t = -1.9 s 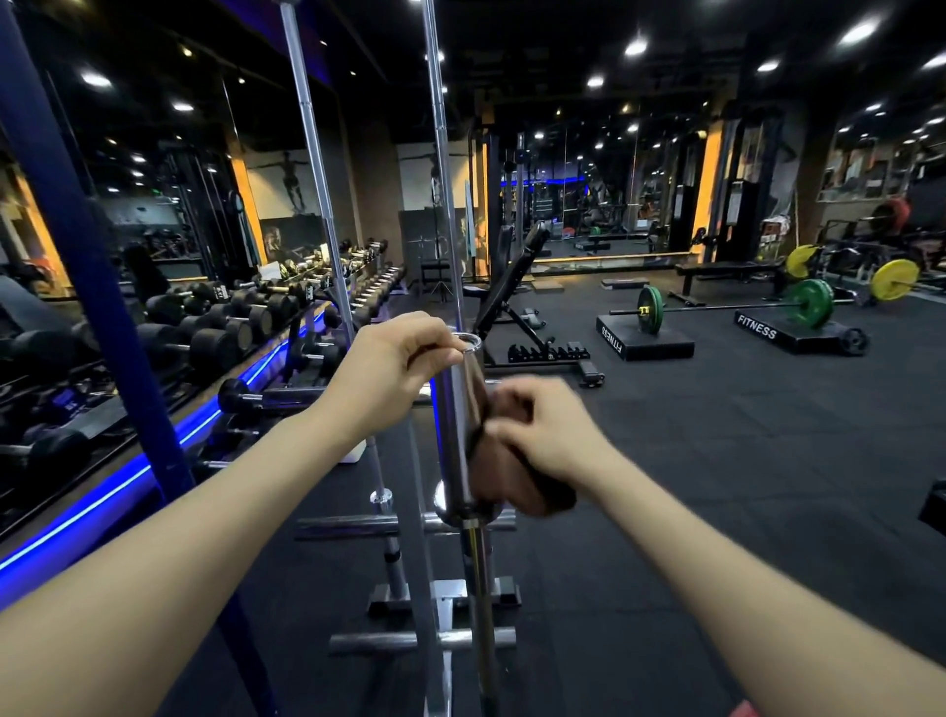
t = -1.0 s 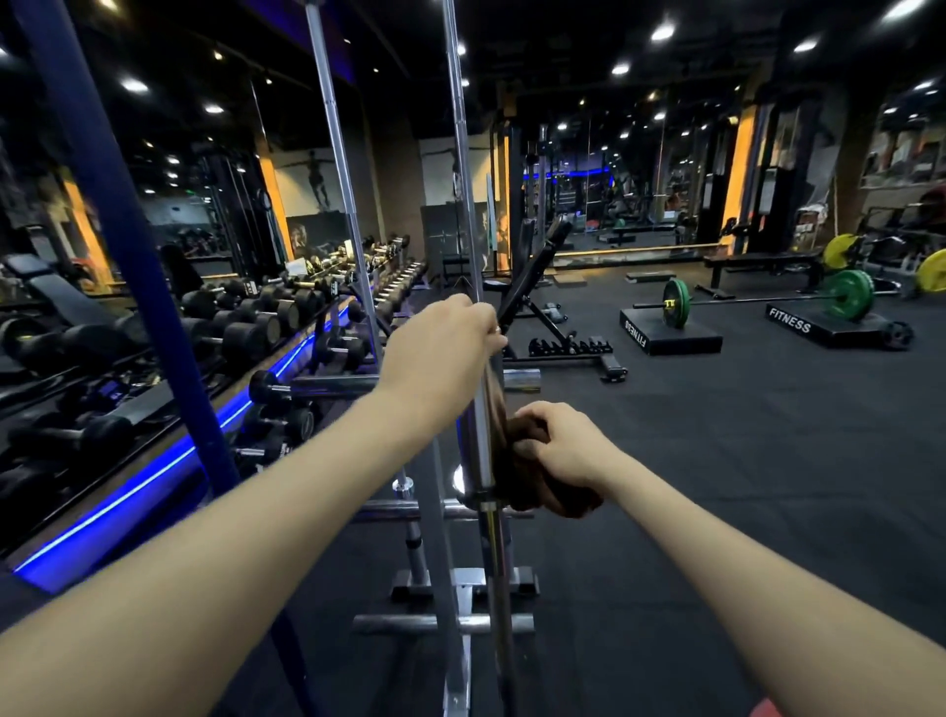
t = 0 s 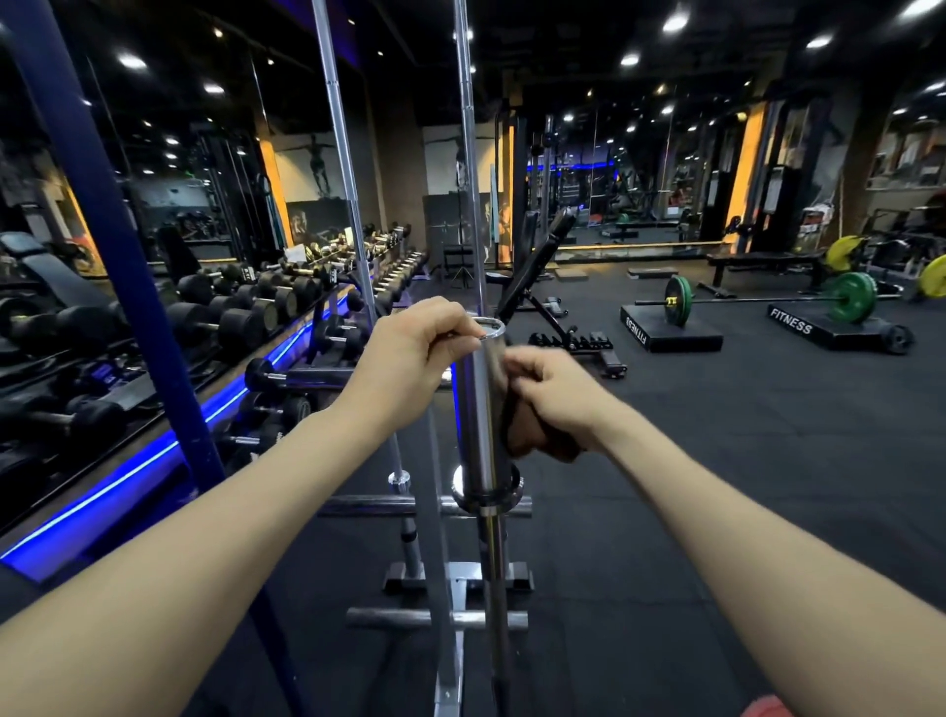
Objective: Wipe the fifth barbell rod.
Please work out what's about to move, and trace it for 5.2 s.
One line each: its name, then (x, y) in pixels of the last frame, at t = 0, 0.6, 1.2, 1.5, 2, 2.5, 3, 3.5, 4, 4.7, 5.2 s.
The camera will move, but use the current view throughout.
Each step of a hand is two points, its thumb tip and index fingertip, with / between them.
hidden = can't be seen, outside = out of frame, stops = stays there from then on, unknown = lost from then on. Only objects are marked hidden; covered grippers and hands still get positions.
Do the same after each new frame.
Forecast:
brown cleaning cloth: (532, 429) (556, 529) (512, 452) (544, 502) (563, 543) (566, 538) (566, 576) (594, 585) (582, 606) (518, 497) (527, 540)
short chrome barbell: (491, 532) (496, 559) (486, 551) (485, 547) (489, 549) (499, 550) (492, 564) (491, 604) (497, 612) (492, 568) (493, 567)
left hand: (471, 336)/(473, 337) (485, 337)/(480, 344) (471, 338)/(491, 327) (471, 337)/(493, 327) (480, 332)/(498, 320) (426, 431)/(431, 386) (485, 504)/(468, 458) (509, 565)/(495, 549) (557, 544)/(560, 575) (478, 483)/(483, 478) (476, 488)/(479, 484)
right hand: (522, 391)/(476, 373) (535, 483)/(520, 452) (495, 405)/(499, 367) (512, 466)/(501, 426) (533, 506)/(513, 473) (533, 505)/(527, 455) (549, 543)/(521, 498) (618, 558)/(602, 512) (564, 616)/(586, 527) (516, 466)/(533, 422) (502, 504)/(530, 508)

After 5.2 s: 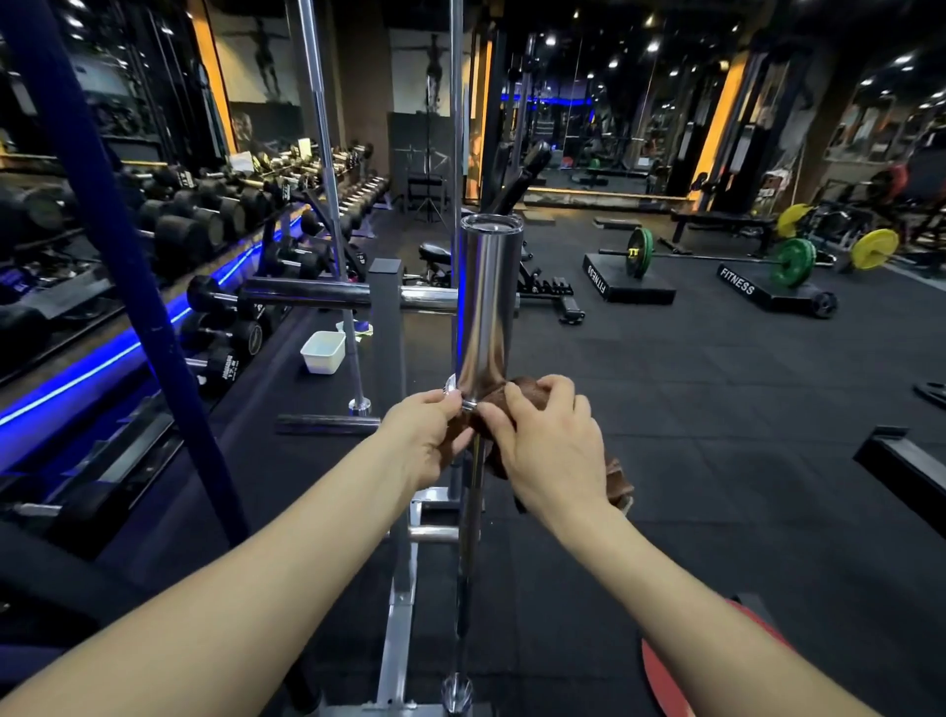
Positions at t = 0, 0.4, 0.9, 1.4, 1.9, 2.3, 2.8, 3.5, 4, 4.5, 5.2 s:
brown cleaning cloth: (510, 441) (537, 441) (544, 434) (536, 428) (532, 440) (531, 436) (534, 421) (532, 411) (536, 428) (532, 394) (564, 468)
left hand: (459, 395)/(463, 390) (466, 394)/(475, 377) (457, 375)/(467, 394) (464, 406)/(474, 392) (460, 399)/(461, 411) (463, 404)/(470, 392) (447, 392)/(453, 389) (448, 397)/(470, 386) (474, 404)/(454, 386) (464, 399)/(449, 374) (461, 392)/(460, 387)
right hand: (489, 406)/(513, 414) (514, 375)/(506, 391) (518, 369)/(504, 381) (507, 367)/(492, 372) (512, 373)/(497, 384) (503, 373)/(496, 387) (507, 362)/(492, 371) (504, 358)/(488, 362) (519, 375)/(506, 364) (508, 345)/(488, 362) (539, 406)/(522, 406)

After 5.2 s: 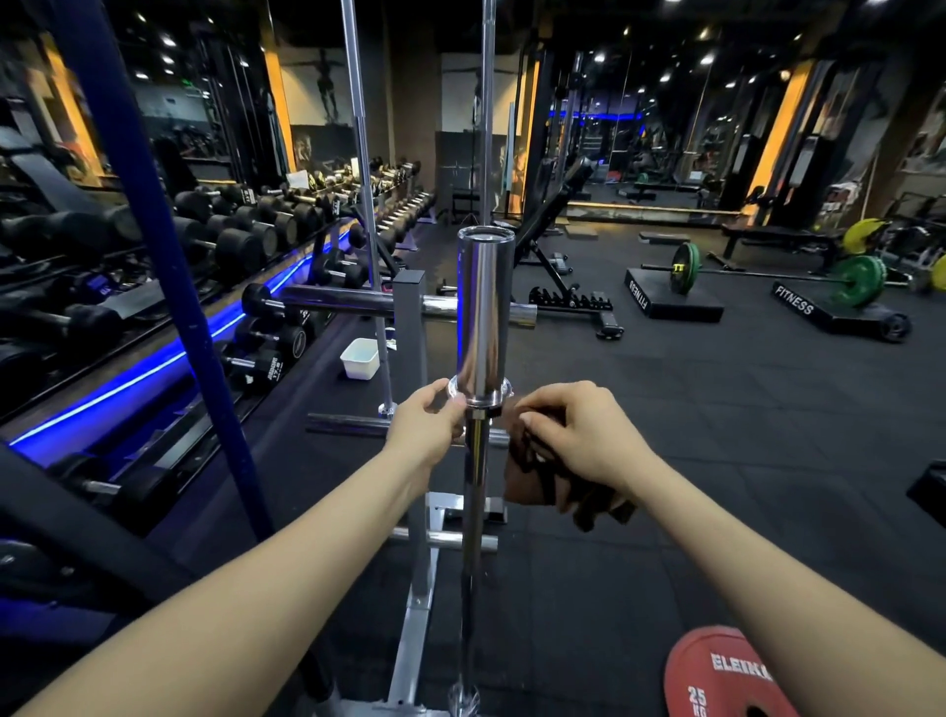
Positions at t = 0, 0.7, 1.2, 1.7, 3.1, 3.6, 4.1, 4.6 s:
brown cleaning cloth: (547, 473) (528, 480) (500, 479) (523, 478) (470, 464) (472, 451) (464, 442) (469, 438)
short chrome barbell: (476, 470) (476, 477) (472, 494) (478, 487) (473, 547) (470, 553) (470, 551) (474, 535)
left hand: (459, 396)/(459, 391) (444, 444)/(448, 424) (464, 464)/(476, 438) (494, 477)/(494, 458) (484, 512)/(492, 486) (490, 510)/(487, 508) (487, 508)/(488, 510) (487, 507)/(492, 471)
right hand: (526, 412)/(511, 411) (519, 425)/(513, 420) (501, 429)/(501, 424) (519, 440)/(523, 430) (463, 468)/(471, 439) (465, 448)/(460, 429) (461, 441)/(469, 412) (477, 435)/(481, 414)

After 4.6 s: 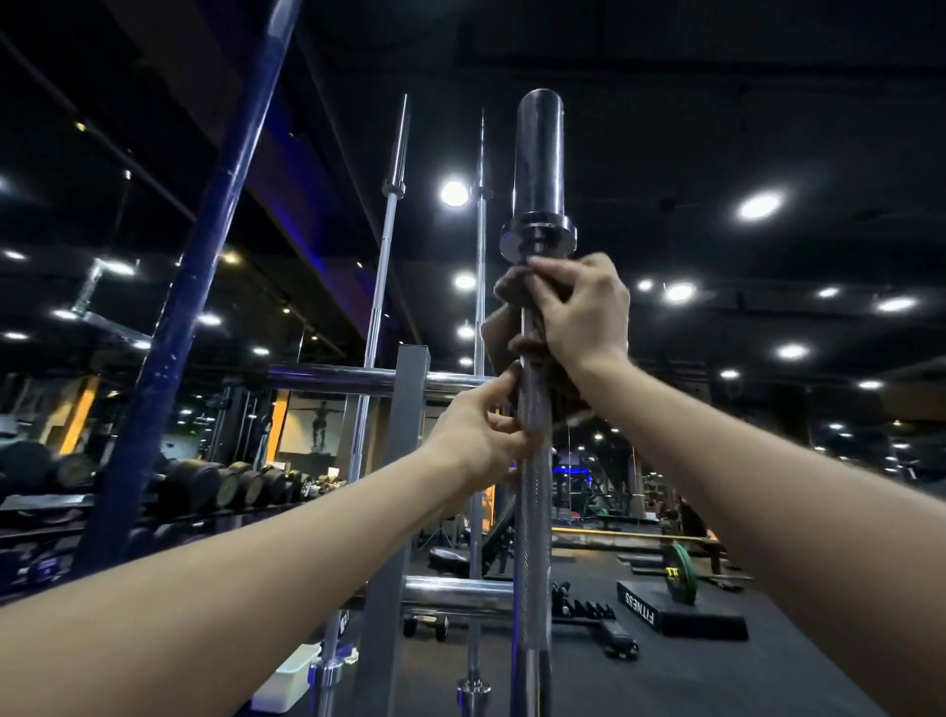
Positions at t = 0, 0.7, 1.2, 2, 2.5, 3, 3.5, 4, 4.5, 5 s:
brown cleaning cloth: (514, 318) (516, 339) (517, 355) (558, 417) (546, 380) (549, 381) (564, 452) (554, 442) (558, 457) (548, 464)
short chrome barbell: (534, 480) (528, 477) (529, 494) (527, 494) (528, 487) (526, 486) (522, 506) (524, 504) (522, 511) (519, 519)
left hand: (547, 440)/(548, 376) (544, 439)/(522, 363) (561, 529)/(535, 435) (544, 530)/(527, 467) (549, 528)/(530, 468) (547, 528)/(527, 464) (539, 565)/(515, 460) stops
right hand: (530, 274)/(534, 249) (529, 298)/(532, 269) (528, 314)/(522, 282) (542, 355)/(548, 318) (535, 345)/(523, 324) (534, 351)/(520, 329) (529, 381)/(516, 363) (526, 361)/(510, 350) (516, 370)/(504, 365) (517, 385)/(504, 380)

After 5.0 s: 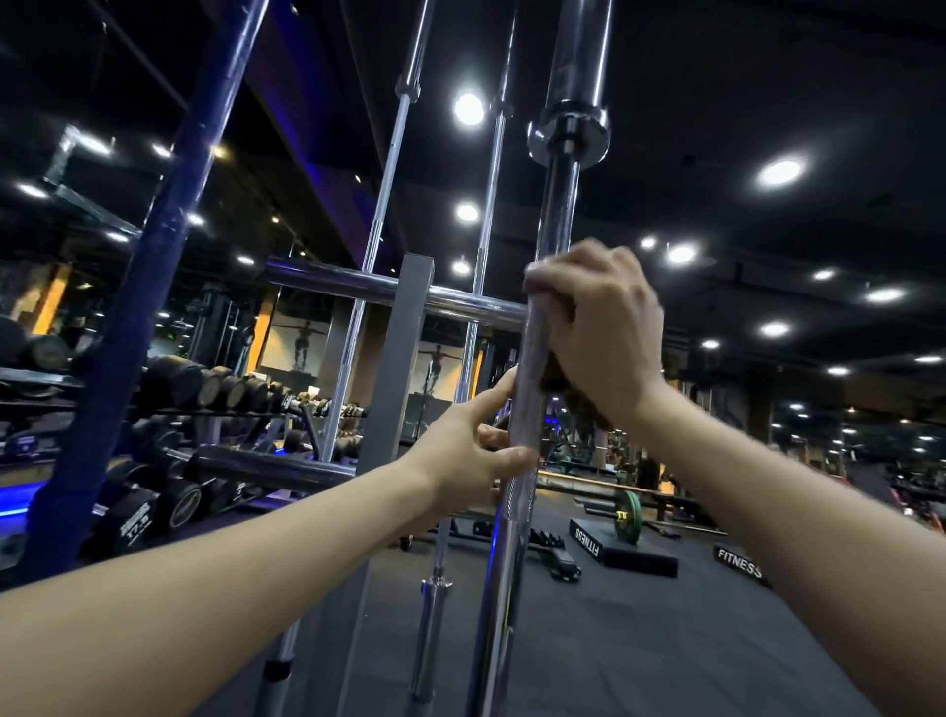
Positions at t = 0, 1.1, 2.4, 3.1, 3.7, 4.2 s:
brown cleaning cloth: (559, 362) (578, 372) (548, 439) (567, 435) (571, 417) (566, 392)
short chrome barbell: (526, 407) (527, 407) (520, 440) (520, 458) (521, 457) (523, 445)
left hand: (539, 453)/(528, 359) (526, 454)/(526, 369) (528, 540)/(523, 464) (507, 523)/(538, 494) (500, 588)/(520, 599) (498, 581)/(516, 586)
right hand: (540, 281)/(527, 276) (552, 278)/(539, 256) (534, 357)/(531, 330) (539, 339)/(529, 321) (542, 304)/(532, 287) (541, 294)/(533, 284)

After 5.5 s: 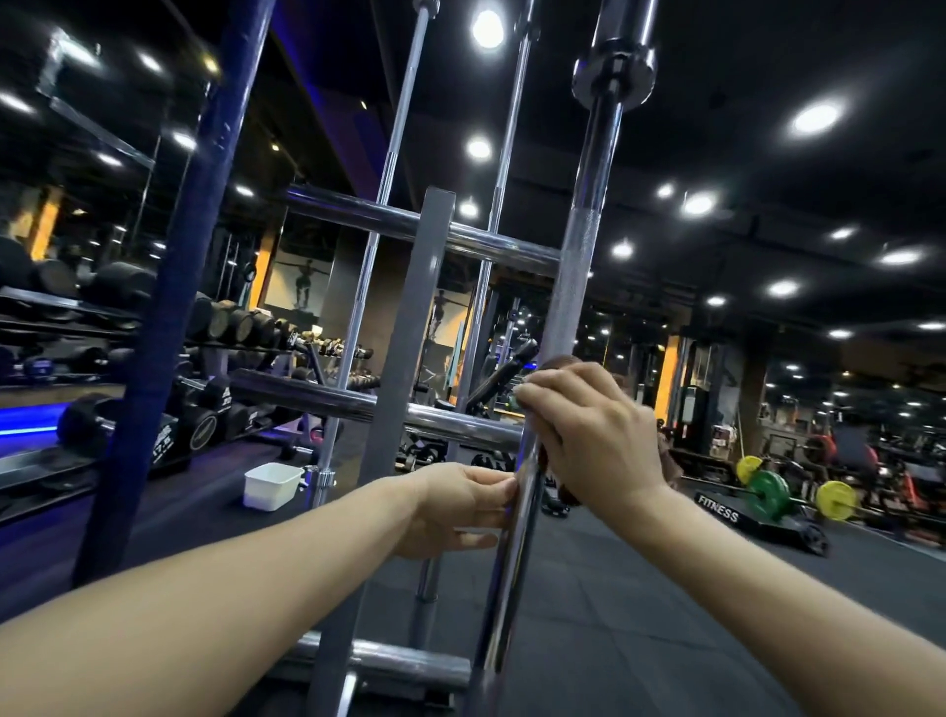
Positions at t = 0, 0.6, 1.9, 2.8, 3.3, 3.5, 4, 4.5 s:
brown cleaning cloth: (569, 429) (593, 460) (606, 327) (585, 287) (583, 320) (567, 304) (564, 322) (560, 323)
short chrome barbell: (544, 392) (554, 397) (571, 379) (560, 365) (557, 371) (550, 379) stops
left hand: (529, 485)/(542, 491) (527, 488)/(542, 489) (549, 308)/(573, 291) (561, 372)/(573, 366) (561, 372)/(568, 368) (552, 375)/(559, 370) (543, 374)/(549, 383) (527, 314)/(547, 316)
right hand: (531, 405)/(522, 391) (523, 470)/(512, 457) (634, 268)/(620, 208) (561, 219)/(580, 177) (564, 240)/(574, 169) (546, 273)/(579, 261) (545, 284)/(563, 275) (539, 306)/(561, 299)

